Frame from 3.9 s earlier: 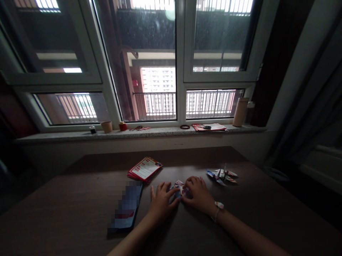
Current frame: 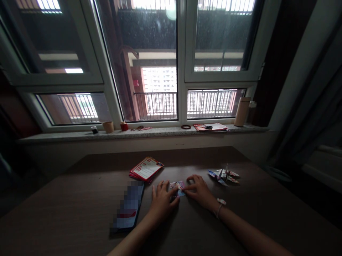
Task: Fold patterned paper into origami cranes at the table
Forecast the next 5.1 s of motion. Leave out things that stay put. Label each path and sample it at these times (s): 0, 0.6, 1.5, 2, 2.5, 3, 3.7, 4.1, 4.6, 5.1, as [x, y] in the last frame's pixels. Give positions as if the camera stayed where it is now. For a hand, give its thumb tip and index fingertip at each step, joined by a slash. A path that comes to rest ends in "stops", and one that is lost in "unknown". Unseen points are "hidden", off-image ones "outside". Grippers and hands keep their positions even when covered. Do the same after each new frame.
right hand: [185, 191]/[183, 190] [184, 201]/[181, 199] [184, 189]/[182, 186] [185, 188]/[182, 184] [185, 191]/[180, 185] [185, 192]/[180, 185] [185, 193]/[179, 188] stops

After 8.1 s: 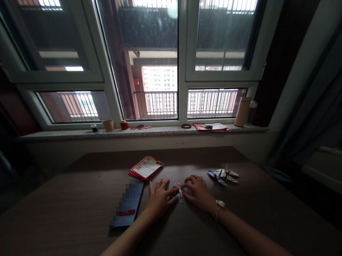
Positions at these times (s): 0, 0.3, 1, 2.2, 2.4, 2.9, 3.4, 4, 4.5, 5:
right hand: [183, 195]/[181, 189] [183, 198]/[182, 189] [185, 190]/[184, 190] [185, 188]/[183, 185] [185, 189]/[183, 185] [183, 191]/[181, 182] [184, 195]/[180, 191] [183, 198]/[181, 195] stops

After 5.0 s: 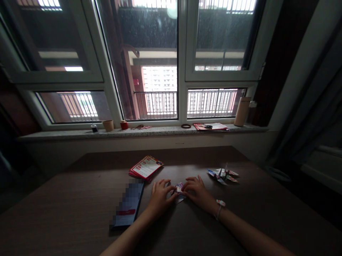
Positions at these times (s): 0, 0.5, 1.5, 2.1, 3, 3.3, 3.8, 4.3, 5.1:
right hand: [183, 193]/[182, 195] [183, 192]/[182, 192] [182, 193]/[182, 191] [184, 190]/[184, 189] [181, 193]/[183, 190] [181, 192]/[183, 190] [182, 191]/[184, 190] [182, 191]/[184, 190] [182, 190]/[182, 187]

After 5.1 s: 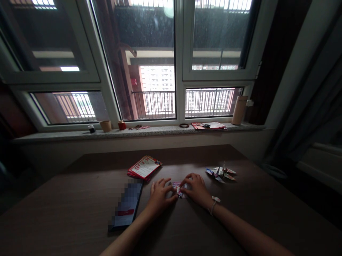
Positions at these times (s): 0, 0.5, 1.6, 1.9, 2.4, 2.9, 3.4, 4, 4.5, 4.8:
right hand: [181, 189]/[181, 186] [182, 188]/[180, 181] [182, 189]/[182, 186] [182, 188]/[182, 186] [182, 188]/[181, 186] [182, 190]/[181, 186] [182, 191]/[181, 187] [183, 195]/[181, 192] [183, 195]/[180, 195] [183, 195]/[181, 195]

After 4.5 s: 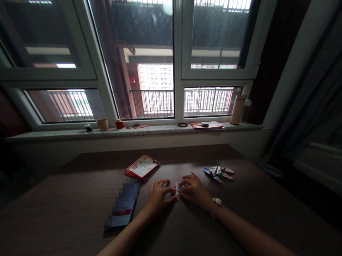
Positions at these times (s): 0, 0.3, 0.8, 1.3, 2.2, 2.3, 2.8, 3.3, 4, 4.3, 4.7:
right hand: [181, 195]/[178, 195] [180, 195]/[178, 195] [181, 193]/[179, 195] [181, 191]/[178, 192] [182, 195]/[179, 192] [181, 195]/[179, 192] [182, 194]/[181, 190] [181, 194]/[182, 189] [183, 190]/[181, 188] [183, 189]/[182, 188] [184, 187]/[182, 188]

